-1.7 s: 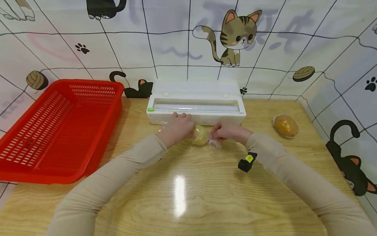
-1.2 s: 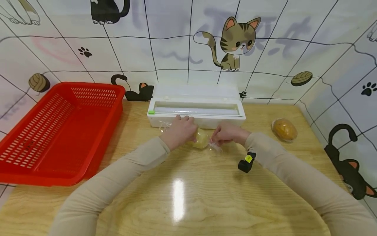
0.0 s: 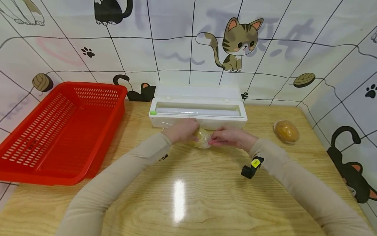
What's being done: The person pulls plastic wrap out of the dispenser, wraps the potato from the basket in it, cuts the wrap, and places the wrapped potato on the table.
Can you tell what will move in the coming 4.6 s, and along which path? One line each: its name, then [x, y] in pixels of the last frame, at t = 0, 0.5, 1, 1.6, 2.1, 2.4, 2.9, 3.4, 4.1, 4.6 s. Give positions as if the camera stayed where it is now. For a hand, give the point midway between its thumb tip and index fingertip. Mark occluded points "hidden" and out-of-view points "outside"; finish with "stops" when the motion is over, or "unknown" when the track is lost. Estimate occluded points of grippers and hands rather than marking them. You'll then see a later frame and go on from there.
pale yellow potato in plastic wrap: [201, 138] [203, 137] [203, 139] [202, 137] [200, 135] [201, 136] [195, 139] [197, 138] [194, 143] [193, 143]
left hand: [200, 138] [200, 137] [203, 135] [200, 133] [198, 136] [200, 139] [200, 137] [200, 136] [195, 131] [194, 129]
right hand: [213, 138] [216, 135] [213, 133] [215, 139] [213, 138] [211, 133] [203, 138] [206, 136] [199, 141] [199, 138]

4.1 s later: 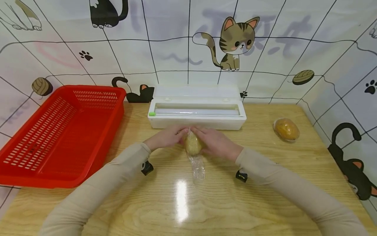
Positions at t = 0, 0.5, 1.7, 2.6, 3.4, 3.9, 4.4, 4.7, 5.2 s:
pale yellow potato in plastic wrap: [193, 143] [192, 143] [196, 143] [196, 144] [200, 149] [204, 156] [206, 155] stops
left hand: [193, 131] [193, 129] [197, 132] [196, 134] [200, 141] [205, 151] [207, 149] [205, 150] [206, 147]
right hand: [198, 141] [198, 138] [210, 159] [210, 155] [216, 155] [220, 152] stops

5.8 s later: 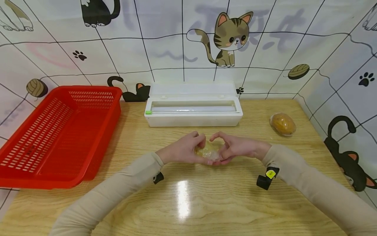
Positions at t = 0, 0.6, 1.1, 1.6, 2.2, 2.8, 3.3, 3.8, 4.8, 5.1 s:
pale yellow potato in plastic wrap: [209, 151] [206, 151] [206, 151] [202, 149] [199, 144] [195, 144] [199, 142] [196, 143] stops
left hand: [208, 156] [202, 154] [204, 153] [200, 143] stops
right hand: [218, 150] [215, 149] [215, 146] [212, 145] [205, 139] [202, 145] [203, 143] [199, 144] stops

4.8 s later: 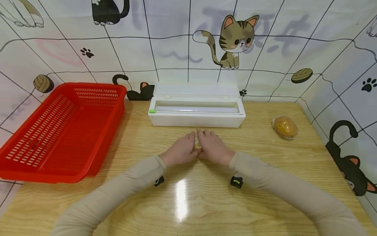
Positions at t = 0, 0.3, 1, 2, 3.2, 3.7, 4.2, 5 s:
right hand: [200, 142] [201, 142] [205, 139] [201, 146] [202, 150] [201, 151] [203, 150] [201, 148]

